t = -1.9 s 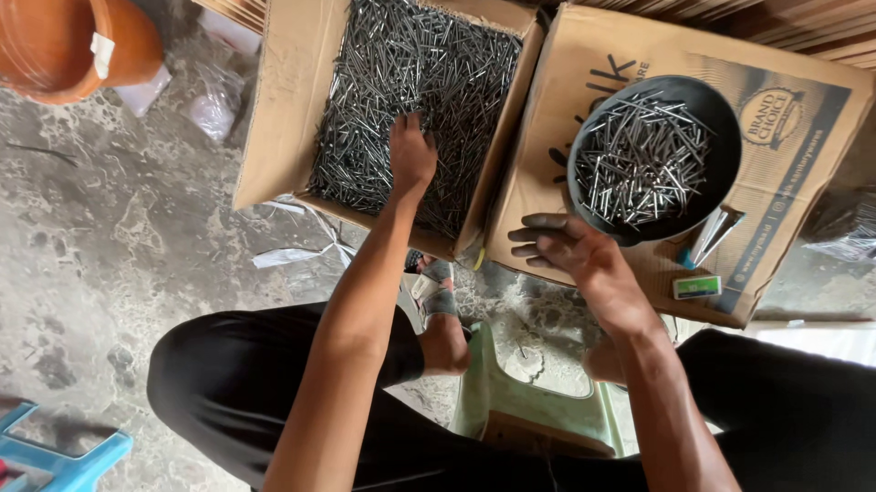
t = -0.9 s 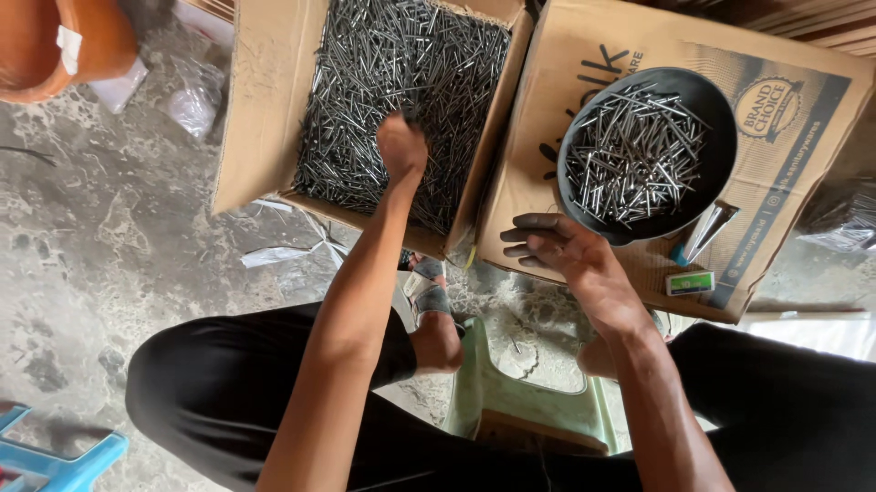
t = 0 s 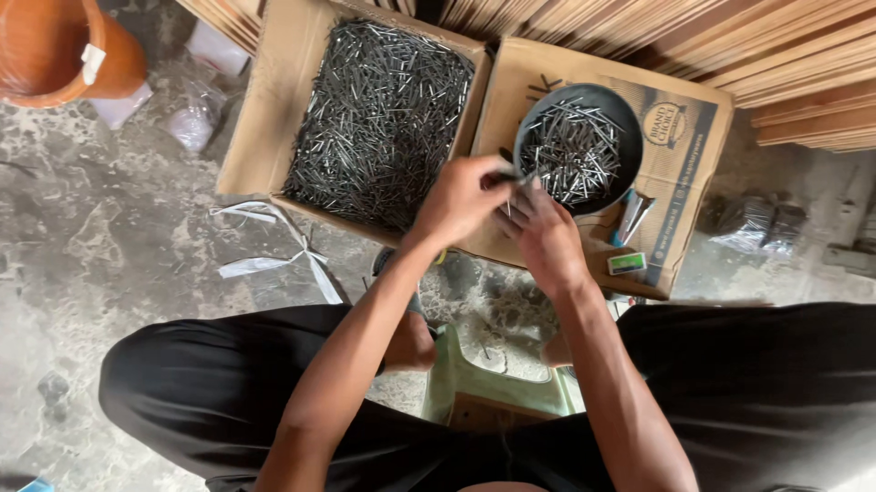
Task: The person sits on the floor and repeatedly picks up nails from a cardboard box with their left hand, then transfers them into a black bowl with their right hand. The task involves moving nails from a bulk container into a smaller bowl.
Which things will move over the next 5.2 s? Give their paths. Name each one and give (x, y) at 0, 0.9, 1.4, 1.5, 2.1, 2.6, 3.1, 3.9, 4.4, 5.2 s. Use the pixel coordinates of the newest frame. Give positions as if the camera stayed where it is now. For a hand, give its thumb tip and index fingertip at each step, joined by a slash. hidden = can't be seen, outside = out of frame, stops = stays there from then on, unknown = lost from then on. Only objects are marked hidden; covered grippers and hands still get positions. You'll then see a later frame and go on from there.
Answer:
bunch of steel nails: hidden hidden hidden hidden hidden hidden (388, 124) (378, 166) (523, 199) hidden
left hand: (512, 190)/(519, 172) (422, 168)/(417, 164) (397, 151)/(391, 128) (395, 150)/(394, 120) (394, 119)/(395, 116) (397, 139)/(398, 128) (390, 126)/(396, 131) (383, 152)/(376, 148) (524, 183)/(515, 172) (520, 140)/(524, 127)
right hand: (531, 183)/(507, 175) (638, 152)/(570, 146) (620, 145)/(551, 131) (598, 152)/(538, 148) (572, 163)/(517, 166) (569, 162)/(516, 165) (569, 164)/(518, 164) (512, 202)/(486, 196) (572, 187)/(518, 185) (692, 193)/(627, 163)

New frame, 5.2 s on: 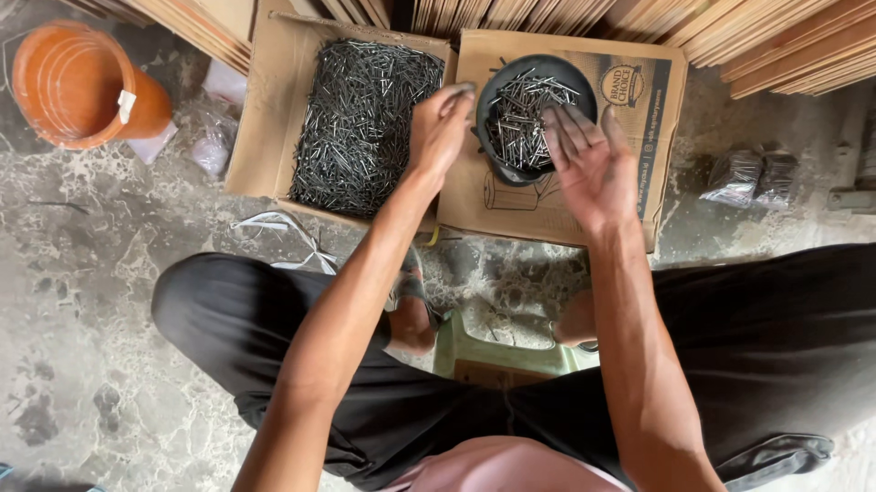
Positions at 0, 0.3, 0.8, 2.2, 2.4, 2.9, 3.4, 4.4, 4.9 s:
bunch of steel nails: hidden hidden hidden hidden hidden hidden (374, 157) (489, 124) hidden
left hand: (472, 100)/(475, 89) (398, 144)/(397, 137) (391, 208)/(390, 195) (396, 152)/(394, 132) (397, 151)/(395, 135) (397, 154)/(395, 143) (385, 171)/(378, 161) (489, 123)/(492, 121) (533, 101)/(540, 82)
right hand: (615, 112)/(565, 103) (612, 134)/(575, 119) (553, 152)/(522, 143) (448, 173)/(436, 166) (450, 174)/(437, 167) (449, 178)/(438, 170) (453, 174)/(444, 167) (508, 122)/(488, 116) (585, 114)/(536, 123)

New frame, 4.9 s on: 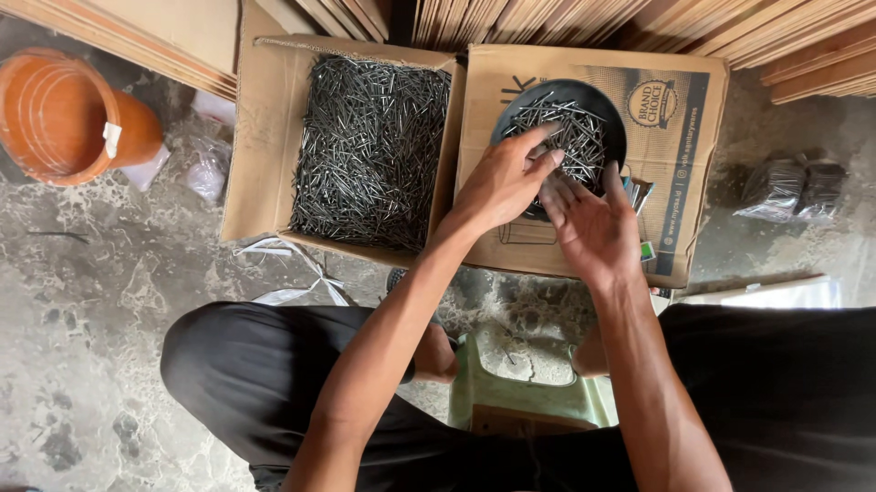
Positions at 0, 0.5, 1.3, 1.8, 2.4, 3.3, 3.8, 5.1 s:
bunch of steel nails: hidden hidden hidden hidden hidden (371, 159) (501, 196) hidden
left hand: (558, 155)/(565, 128) (408, 162)/(402, 152) (393, 164)/(389, 143) (379, 171)/(382, 152) (380, 164)/(382, 148) (388, 158)/(382, 159) (501, 210)/(503, 200) (404, 168)/(395, 144)
right hand: (618, 166)/(559, 169) (531, 194)/(500, 193) (486, 217)/(465, 214) (476, 219)/(458, 217) (475, 219)/(458, 217) (478, 223)/(459, 217) (524, 182)/(475, 179) (538, 194)/(499, 189)

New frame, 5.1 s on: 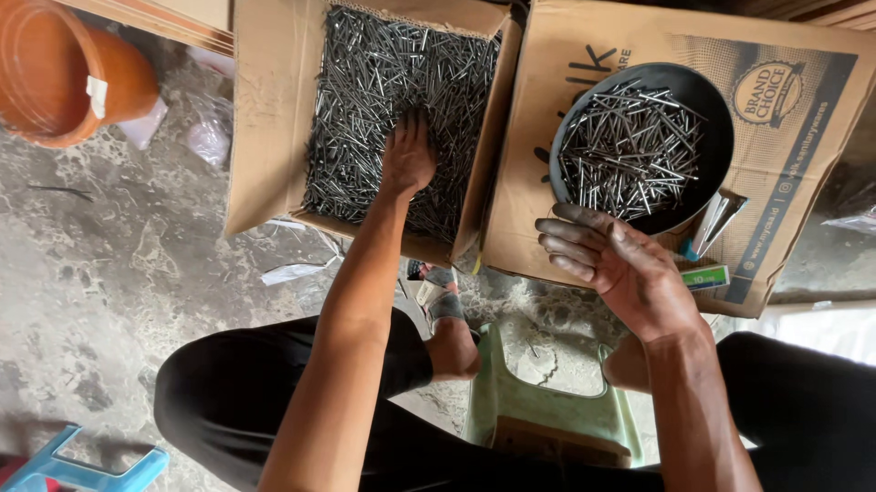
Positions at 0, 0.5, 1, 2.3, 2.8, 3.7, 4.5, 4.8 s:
bunch of steel nails: hidden hidden (400, 151) (637, 215) hidden hidden hidden hidden
left hand: (435, 143)/(426, 113) (428, 159)/(429, 142) (417, 165)/(408, 167) (652, 226)/(638, 179) (471, 148)/(474, 117) (421, 182)/(425, 150) (411, 189)/(403, 183) (398, 176)/(398, 175)
right hand: (619, 230)/(562, 207) (606, 229)/(553, 207) (595, 241)/(545, 220) (747, 211)/(643, 189) (683, 228)/(639, 207) (495, 294)/(487, 271) (510, 293)/(500, 268) (502, 301)/(495, 276)

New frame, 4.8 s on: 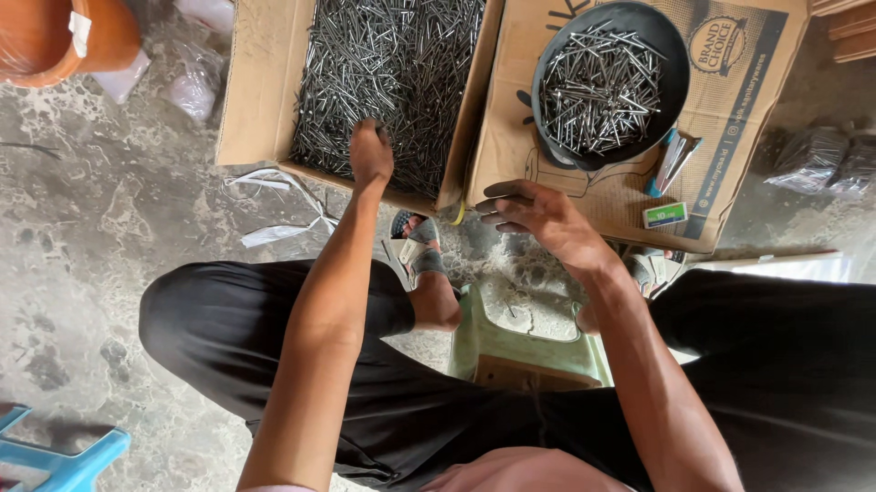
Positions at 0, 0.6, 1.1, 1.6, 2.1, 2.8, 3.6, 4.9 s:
bunch of steel nails: hidden hidden (381, 136) (372, 137) (449, 127) (612, 118) hidden hidden
left hand: (386, 133)/(386, 133) (401, 146)/(396, 139) (399, 162)/(394, 159) (391, 149)/(391, 155) (448, 126)/(450, 126) (597, 117)/(593, 90) (407, 166)/(400, 149) (432, 110)/(441, 111)
right hand: (493, 205)/(485, 192) (500, 193)/(491, 183) (499, 215)/(488, 199) (493, 241)/(486, 226) (517, 210)/(516, 189) (642, 157)/(643, 126) (526, 188)/(514, 167) (513, 194)/(511, 165)

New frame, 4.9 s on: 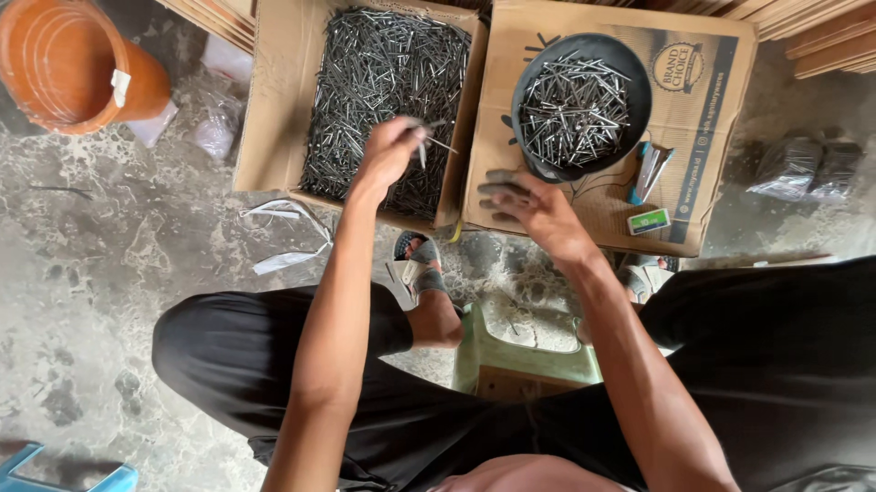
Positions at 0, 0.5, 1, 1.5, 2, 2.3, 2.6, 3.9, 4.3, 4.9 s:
bunch of steel nails: (424, 141) (539, 132) hidden hidden hidden hidden hidden hidden hidden hidden
bunch of steel nails: hidden hidden hidden hidden hidden hidden (398, 165) (597, 141) hidden hidden
left hand: (421, 133)/(429, 134) (547, 130)/(540, 122) (484, 99)/(488, 88) (410, 189)/(397, 170) (415, 181)/(414, 165) (413, 180)/(414, 171) (410, 166)/(405, 169) (598, 141)/(602, 81) (545, 105)/(544, 57) (413, 184)/(414, 156)
right hand: (491, 197)/(490, 174) (565, 155)/(563, 145) (556, 164)/(549, 147) (471, 214)/(460, 195) (478, 213)/(469, 199) (480, 209)/(472, 194) (474, 217)/(470, 203) (639, 124)/(587, 106) (612, 120)/(562, 123) (522, 169)/(495, 167)

